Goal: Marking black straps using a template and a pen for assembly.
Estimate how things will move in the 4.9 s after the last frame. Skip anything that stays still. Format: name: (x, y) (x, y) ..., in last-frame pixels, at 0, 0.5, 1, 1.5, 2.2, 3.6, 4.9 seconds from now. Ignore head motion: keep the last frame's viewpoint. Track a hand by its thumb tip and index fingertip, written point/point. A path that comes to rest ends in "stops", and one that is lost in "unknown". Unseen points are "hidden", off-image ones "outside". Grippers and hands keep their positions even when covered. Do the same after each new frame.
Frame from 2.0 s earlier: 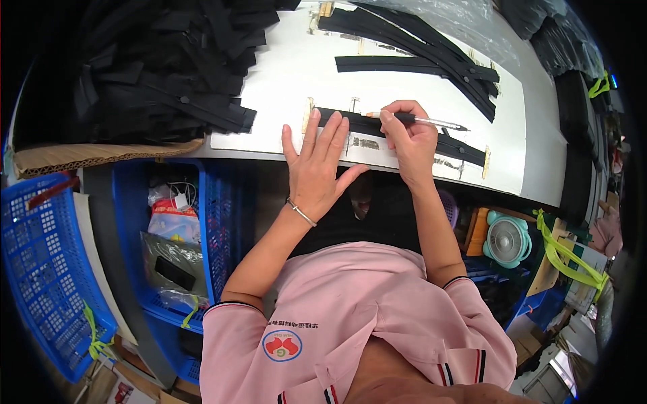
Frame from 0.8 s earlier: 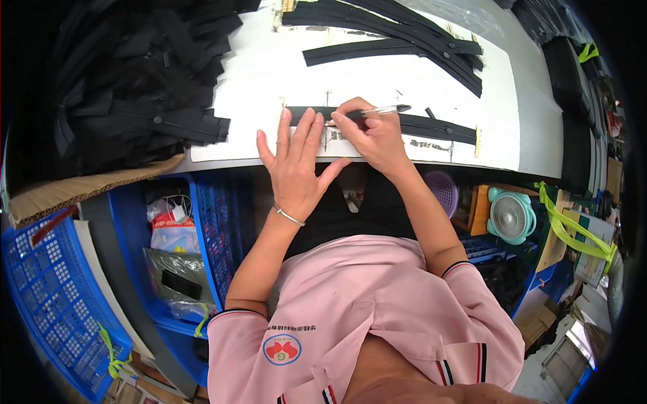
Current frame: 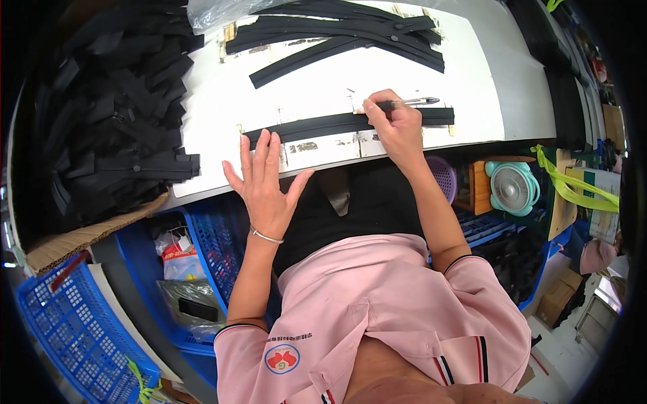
pen with black grip: (396, 104) (393, 106) (382, 108) (455, 104) (452, 106) (463, 109) (422, 157)
black zipper strap: (349, 122) (349, 122) (349, 122) (349, 122) (349, 122) (343, 83) (345, 76)
black zipper strap: hidden hidden hidden hidden hidden (123, 169) (332, 121)
left hand: (310, 173)/(276, 138) (344, 134)/(344, 124) (342, 130)/(342, 125) (351, 130)/(352, 121) (403, 122)/(404, 116) (238, 154)/(252, 126) (340, 149)/(333, 112)
right hand: (366, 104)/(366, 107) (364, 103)/(366, 109) (362, 116)/(366, 123) (429, 98)/(426, 103) (426, 100)/(424, 105) (439, 96)/(432, 89) (409, 140)/(416, 122)

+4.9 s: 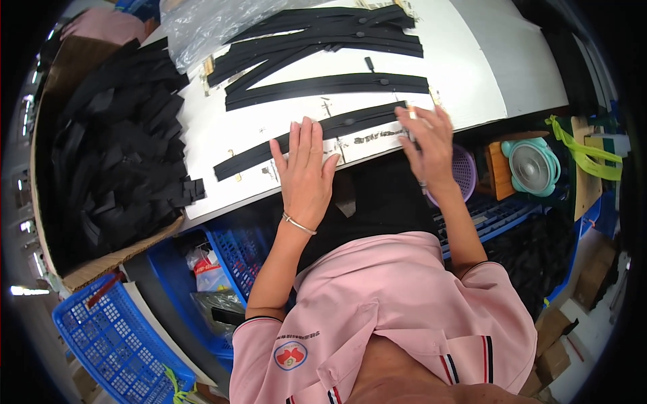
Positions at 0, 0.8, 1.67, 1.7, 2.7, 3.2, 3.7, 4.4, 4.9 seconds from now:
pen with black grip: (417, 151) (359, 119) (308, 129) (308, 130) (371, 101) (368, 98) (376, 93) (429, 81) (425, 84)
black zipper strap: (311, 132) (323, 132) (330, 128) stops
left hand: (332, 156)/(316, 121) (291, 175)/(258, 150) unknown
right hand: (402, 136)/(403, 117) (326, 123)/(321, 118) (284, 141)/(284, 139) (284, 142)/(286, 141) (344, 107)/(345, 108) (343, 110)/(345, 114) (356, 109)/(355, 116) (408, 82)/(404, 90) (404, 84)/(403, 90)

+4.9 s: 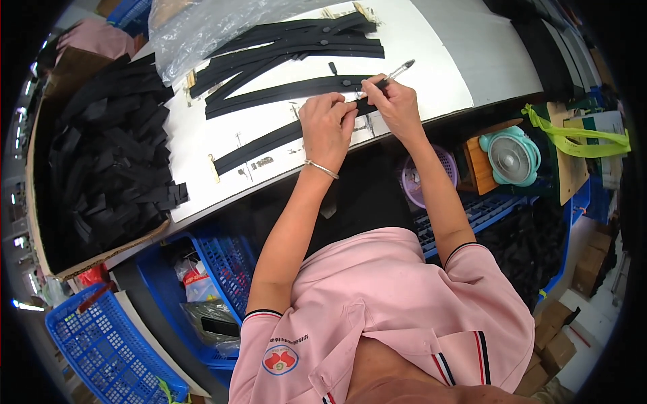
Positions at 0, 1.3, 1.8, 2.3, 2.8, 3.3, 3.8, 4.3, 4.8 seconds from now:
pen with black grip: (385, 82) (411, 80) (411, 79) (408, 79) (408, 83) (363, 148) (405, 134) (413, 118) (278, 123)
black zipper strap: (296, 130) (281, 85) stops
black zipper strap: hidden hidden hidden hidden (159, 140) (274, 142) (303, 130) stops
left hand: (353, 112)/(352, 105) (252, 133)/(264, 110) (144, 193)/(138, 165) (135, 180)/(137, 158) (185, 141)/(192, 132) (326, 121)/(328, 99) (279, 165)/(262, 143) (274, 177)/(247, 155) (277, 175)/(248, 153)
right hand: (365, 83)/(365, 90) (387, 83)/(380, 86) (386, 82)/(380, 86) (383, 82)/(377, 87) (380, 82)/(374, 85) (357, 133)/(353, 112) (393, 120)/(390, 103) (391, 103)/(386, 87) (253, 138)/(258, 140)

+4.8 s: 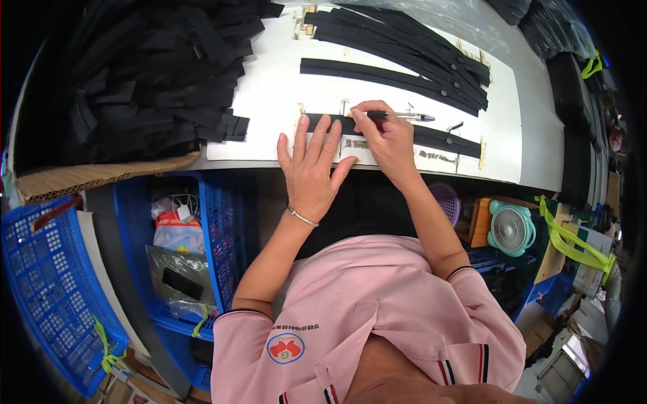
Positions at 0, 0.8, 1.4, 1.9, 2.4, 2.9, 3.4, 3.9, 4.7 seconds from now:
pen with black grip: (389, 115) (376, 116) (445, 123) (435, 122) (429, 123) (497, 135) (482, 135) (479, 137) (498, 151)
black zipper strap: (397, 132) (397, 132) (397, 132) (397, 132) (397, 132) (397, 132) (397, 132) (397, 132) (399, 101)
left hand: (351, 159)/(337, 124) (350, 160)/(334, 124) (343, 158)/(331, 124) (371, 148)/(367, 121) (393, 136)/(394, 131) (389, 136)/(391, 129) (443, 146)/(448, 140) (441, 146)/(445, 139) (429, 129)/(435, 111)
right hand: (357, 114)/(356, 117) (348, 127)/(350, 129) (421, 117)/(418, 120) (413, 121)/(410, 124) (408, 127)/(409, 130) (472, 130)/(466, 133) (463, 130)/(459, 133) (460, 132)/(457, 137) (478, 141)/(473, 142)

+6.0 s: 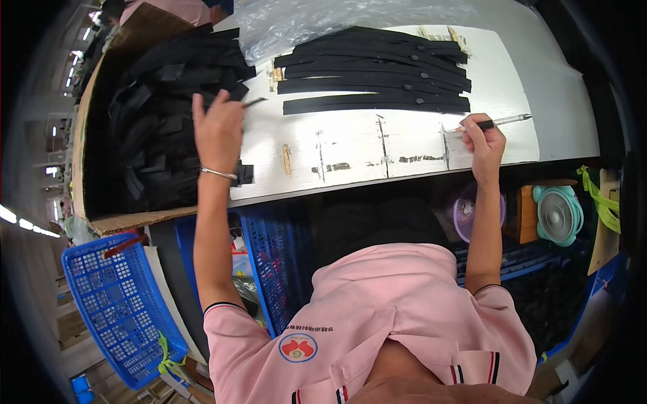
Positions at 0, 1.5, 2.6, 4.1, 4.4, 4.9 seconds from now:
pen with black grip: (493, 123) (474, 174) (355, 136) (413, 129) (414, 131) (407, 134)
black zipper strap: (197, 117) (380, 144) stops
left hand: (240, 110)/(241, 110) (336, 183)/(314, 152) (343, 180)/(319, 150) (352, 173)/(335, 146) (377, 152)/(376, 146) (378, 151)/(376, 147)
right hand: (466, 120)/(462, 122) (470, 154)/(471, 138) (330, 143)/(331, 140) (391, 131)/(391, 131) (391, 130)/(391, 130) (388, 142)/(391, 145)

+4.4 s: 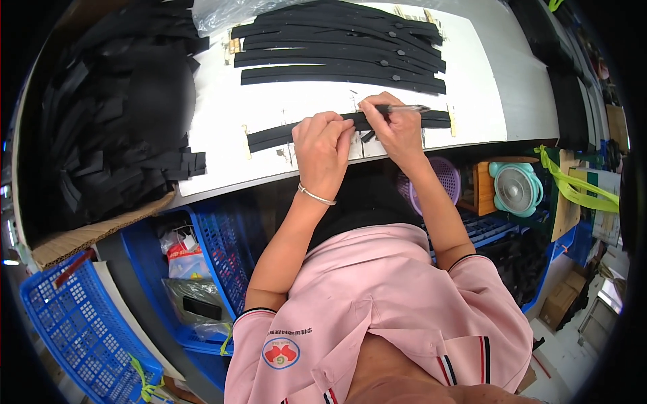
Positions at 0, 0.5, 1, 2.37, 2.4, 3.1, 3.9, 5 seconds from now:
pen with black grip: (390, 109) (383, 111) (457, 104) (465, 121) (466, 123) (454, 118) (430, 113) (451, 146)
black zipper strap: (350, 121) (350, 121) (350, 121) (358, 120) (356, 118) (348, 61) stops
black zipper strap: hidden hidden hidden hidden hidden hidden (319, 130) (351, 123)
left hand: (350, 131)/(349, 124) (350, 130)/(349, 125) (345, 131)/(345, 125) (390, 132)/(409, 117) (388, 129)/(408, 115) (181, 105)/(188, 82) (402, 133)/(419, 90) (316, 168)/(299, 131)
right hand: (366, 107)/(365, 107) (363, 120)/(365, 123) (435, 98)/(425, 102) (435, 113)/(431, 122) (438, 114)/(433, 122) (431, 98)/(426, 86) (421, 95)/(422, 81) (429, 147)/(444, 113)

